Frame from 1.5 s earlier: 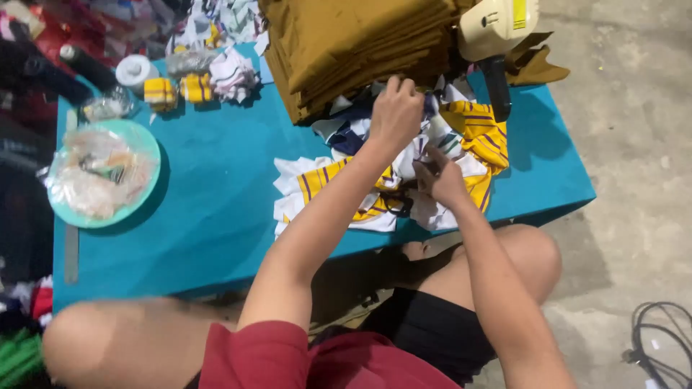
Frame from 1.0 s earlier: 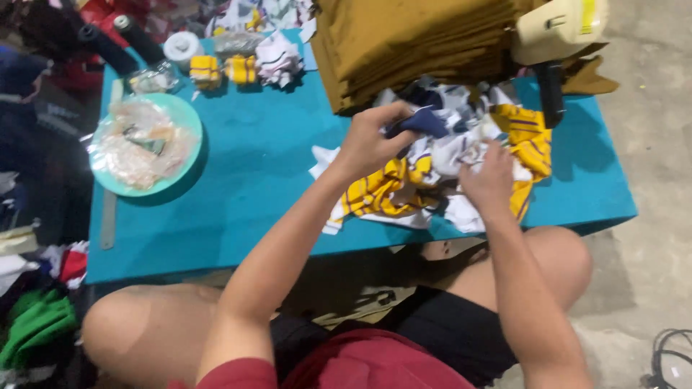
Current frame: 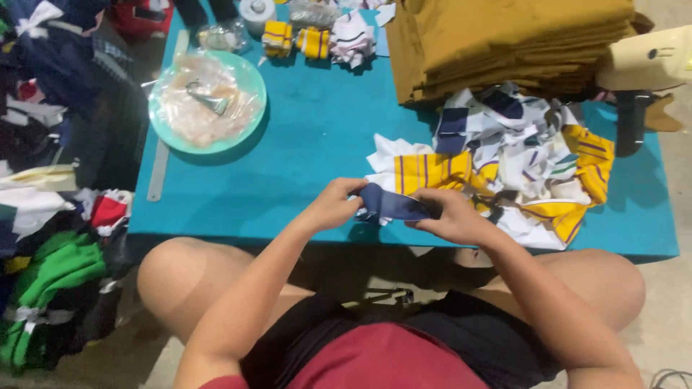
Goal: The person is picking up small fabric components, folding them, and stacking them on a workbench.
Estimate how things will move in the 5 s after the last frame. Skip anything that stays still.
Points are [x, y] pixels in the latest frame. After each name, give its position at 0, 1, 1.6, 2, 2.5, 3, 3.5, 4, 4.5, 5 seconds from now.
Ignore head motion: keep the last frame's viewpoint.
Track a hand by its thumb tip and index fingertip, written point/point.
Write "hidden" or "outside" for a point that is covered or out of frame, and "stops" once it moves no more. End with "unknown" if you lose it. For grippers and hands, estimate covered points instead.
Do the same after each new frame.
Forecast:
navy fabric strip with white edge: [391, 204] [390, 195] [381, 211] [392, 217] [418, 176] [416, 175] [413, 181] [424, 174] [393, 183] [384, 196]
left hand: [358, 201]/[380, 190] [382, 199]/[388, 179] [371, 184]/[386, 178] [359, 188]/[367, 184] [369, 184]/[364, 156] [411, 179]/[417, 170] [402, 175]/[408, 153] [441, 179]/[437, 140] [395, 197]/[394, 179] [374, 197]/[369, 194]
right hand: [413, 222]/[403, 207] [421, 205]/[411, 196] [393, 225]/[387, 221] [399, 208]/[411, 222] [436, 171]/[430, 166] [425, 191]/[428, 167] [433, 176]/[432, 165] [445, 189]/[429, 178] [448, 193]/[421, 179] [430, 193]/[408, 181]

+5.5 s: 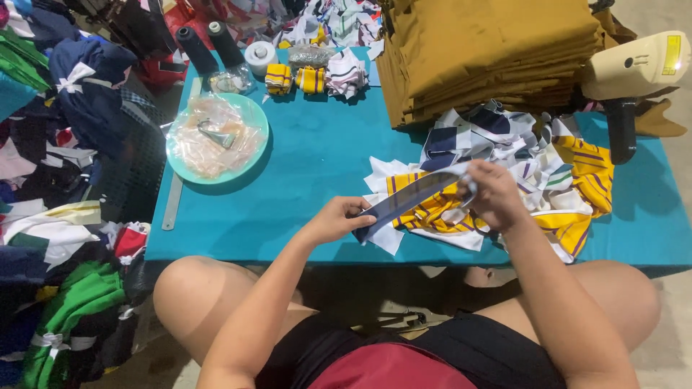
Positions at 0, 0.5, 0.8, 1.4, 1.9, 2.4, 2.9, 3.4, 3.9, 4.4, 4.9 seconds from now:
navy fabric strip with white edge: [409, 197] [392, 203] [378, 201] [383, 190] [400, 226] [396, 210] [397, 225] [404, 239] [391, 239] [405, 251] [418, 229]
left hand: [377, 219]/[378, 217] [368, 202]/[363, 201] [351, 191]/[348, 199] [351, 184]/[341, 198] [393, 248]/[398, 200] [351, 215]/[376, 197] [380, 234]/[389, 234] [402, 274]/[377, 289] [388, 268]/[375, 279] [407, 315]/[409, 313] [409, 310]/[390, 300]
right hand: [470, 171]/[466, 167] [448, 208]/[457, 183] [446, 204]/[440, 201] [445, 180]/[439, 204] [418, 217]/[399, 241] [441, 208]/[416, 229] [445, 197]/[427, 218] [428, 218]/[435, 245] [410, 233]/[419, 253] [413, 217]/[406, 224] [456, 210]/[439, 211]

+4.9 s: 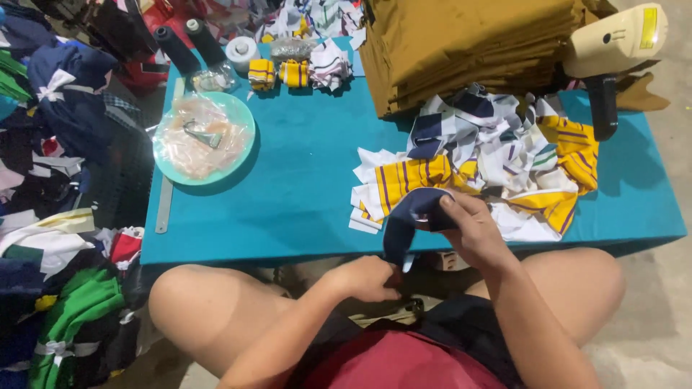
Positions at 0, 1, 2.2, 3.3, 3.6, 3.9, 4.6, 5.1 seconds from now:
navy fabric strip with white edge: [407, 217] [400, 210] [417, 169] [395, 231] [406, 239] [398, 229] [387, 232] [388, 236]
left hand: [403, 296]/[384, 288] [351, 207]/[361, 205] [390, 176]/[393, 178] [352, 210]/[356, 212] [360, 220]/[362, 224] [353, 218]/[358, 221] [358, 229]/[370, 227] [379, 260]/[368, 235]
right hand: [441, 196]/[424, 198] [490, 207]/[474, 204] [441, 160]/[438, 174] [439, 225]/[438, 234] [469, 262]/[465, 267] [443, 237]/[435, 233] [411, 233]/[405, 232] [421, 240]/[410, 238]

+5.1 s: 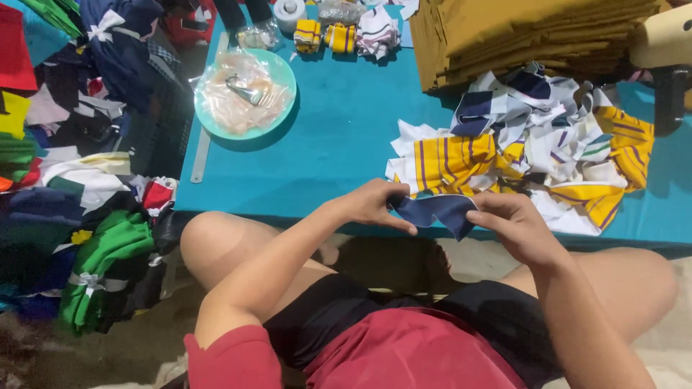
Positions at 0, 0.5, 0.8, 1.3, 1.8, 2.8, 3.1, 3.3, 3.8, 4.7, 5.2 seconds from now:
navy fabric strip with white edge: [430, 210] [437, 205] [435, 203] [425, 193] [425, 187] [418, 188] [410, 183] [408, 186] [416, 197] [401, 182] [392, 183]
left hand: [417, 233]/[407, 207] [403, 197]/[421, 196] [409, 194]/[412, 198] [397, 181]/[400, 179] [402, 182]/[406, 178] [388, 172]/[409, 168] [383, 156]/[402, 156] [387, 156]/[402, 157] [385, 185]/[409, 176] [390, 148]/[403, 156] [371, 140]/[381, 163]
right hand: [466, 217]/[454, 214] [471, 211]/[462, 211] [465, 209]/[454, 212] [460, 203]/[447, 200] [452, 192]/[441, 190] [445, 201]/[438, 195] [437, 205]/[433, 203] [433, 210]/[429, 208] [436, 210]/[431, 205] [413, 211]/[410, 214] [412, 217]/[400, 214]

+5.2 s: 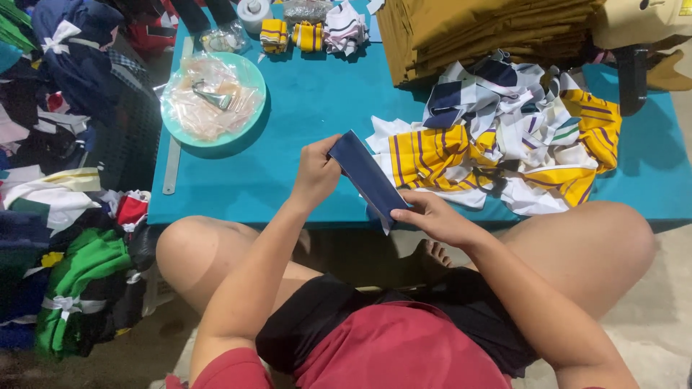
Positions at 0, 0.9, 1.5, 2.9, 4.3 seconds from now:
navy fabric strip with white edge: [368, 179] [391, 181] [389, 174] [381, 170] [390, 169]
left hand: [343, 137]/[355, 160] [343, 147]/[364, 153] [331, 153]/[359, 128] [323, 161]/[338, 130] [341, 157]/[345, 155]
right hand: [389, 213]/[378, 211] [417, 215]/[414, 218] [427, 194]/[416, 172] [421, 188]/[419, 188] [440, 179]/[443, 169]

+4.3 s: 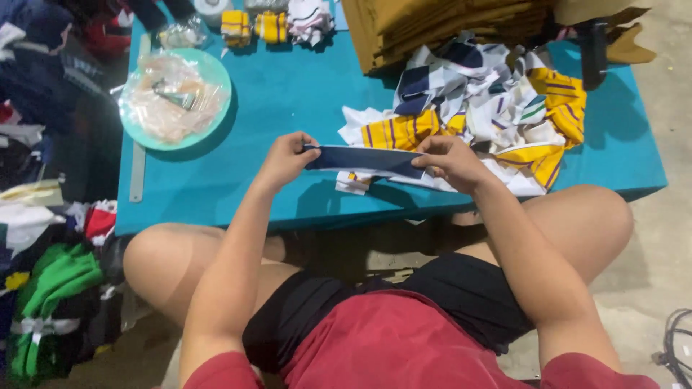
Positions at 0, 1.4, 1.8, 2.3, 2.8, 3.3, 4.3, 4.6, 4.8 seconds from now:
navy fabric strip with white edge: [363, 160] [366, 152] [366, 150] [368, 146] [369, 145] [371, 144] [366, 167] stops
left hand: [314, 151]/[318, 149] [317, 142]/[315, 141] [318, 140]/[315, 136] [315, 138]/[317, 134] [309, 137]/[312, 131] [309, 139]/[309, 133] [363, 167]/[361, 150] [366, 170]/[365, 152] [365, 168]/[367, 153]
right hand: [412, 166]/[415, 157] [421, 160]/[420, 148] [422, 158]/[419, 139] [424, 148]/[423, 141] [425, 148]/[425, 139] [425, 143]/[423, 139] [367, 166]/[367, 160] stops

